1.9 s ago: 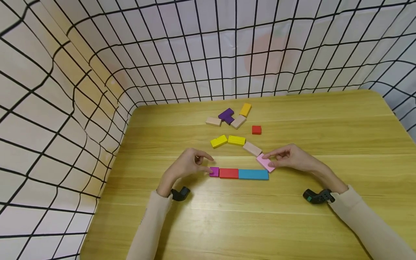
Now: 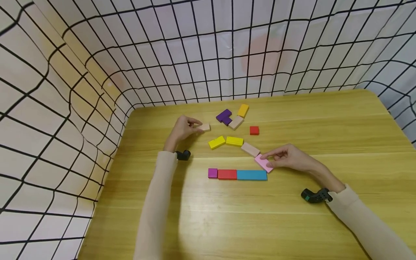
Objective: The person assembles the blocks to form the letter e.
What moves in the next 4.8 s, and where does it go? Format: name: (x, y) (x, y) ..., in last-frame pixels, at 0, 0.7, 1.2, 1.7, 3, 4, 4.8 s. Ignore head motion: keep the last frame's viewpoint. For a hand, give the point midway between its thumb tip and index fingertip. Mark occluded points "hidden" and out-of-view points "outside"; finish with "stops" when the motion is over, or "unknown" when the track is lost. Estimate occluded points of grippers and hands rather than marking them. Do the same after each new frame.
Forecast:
plain wooden block: (204, 127) (198, 146) (201, 152) (202, 152) (204, 154) stops
left hand: (206, 128) (201, 148) (203, 153) (204, 154) (205, 156) stops

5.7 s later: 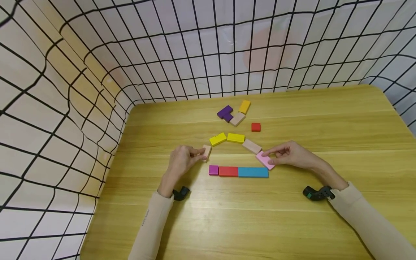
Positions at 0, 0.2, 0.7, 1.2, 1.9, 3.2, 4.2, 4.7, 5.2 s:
plain wooden block: (237, 118) (237, 118) (237, 118) (240, 117) (241, 118) (240, 118) (193, 164) (196, 168) (196, 170)
left hand: (208, 152) (209, 143) (234, 122) (243, 118) (243, 118) (243, 119) (197, 164) (199, 168) (195, 168)

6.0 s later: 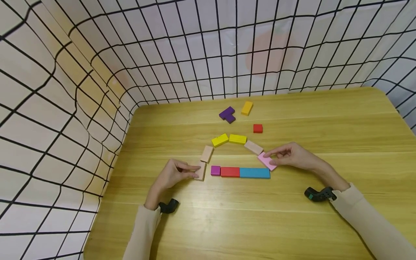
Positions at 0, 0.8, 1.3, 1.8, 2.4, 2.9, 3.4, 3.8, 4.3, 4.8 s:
long purple block: (227, 113) (227, 113) (227, 113) (227, 113) (227, 113) (227, 113) (227, 113) (227, 113) (223, 114) (202, 128)
left hand: (201, 172) (202, 172) (204, 172) (206, 172) (207, 172) (206, 169) (216, 122) (227, 114) (223, 115) (202, 128)

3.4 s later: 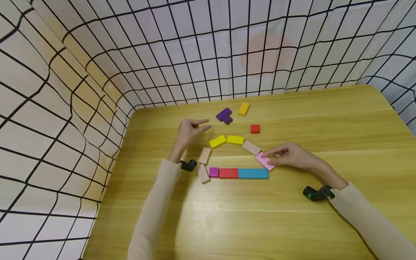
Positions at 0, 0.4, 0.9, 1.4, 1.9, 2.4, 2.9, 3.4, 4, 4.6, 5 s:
long purple block: (224, 113) (224, 113) (220, 115) (198, 130) (196, 133) (194, 134) (200, 156) (213, 189) (193, 211) (206, 203) (214, 193)
left hand: (213, 124) (224, 115) (220, 116) (199, 130) (199, 132) (198, 133) (203, 156) (215, 187) (197, 203) (208, 200) (215, 191)

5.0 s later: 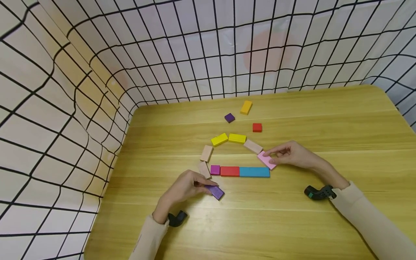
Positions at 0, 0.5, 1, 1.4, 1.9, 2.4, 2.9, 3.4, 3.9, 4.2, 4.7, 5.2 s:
left hand: (216, 189) (217, 187) (216, 186) (216, 186) (216, 176) (233, 118) (248, 106) (251, 107) (252, 110) stops

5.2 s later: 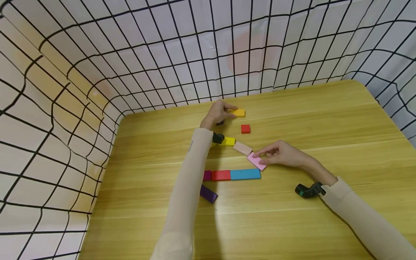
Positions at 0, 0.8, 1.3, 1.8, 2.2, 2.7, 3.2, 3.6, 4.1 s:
orange-yellow block: (239, 113) (236, 114) (236, 121) (228, 160) (224, 185) (227, 196) (227, 199) (225, 203) (225, 204)
left hand: (239, 113) (239, 113) (238, 121) (230, 161) (227, 184) (230, 195) (230, 199) (227, 201) (226, 203)

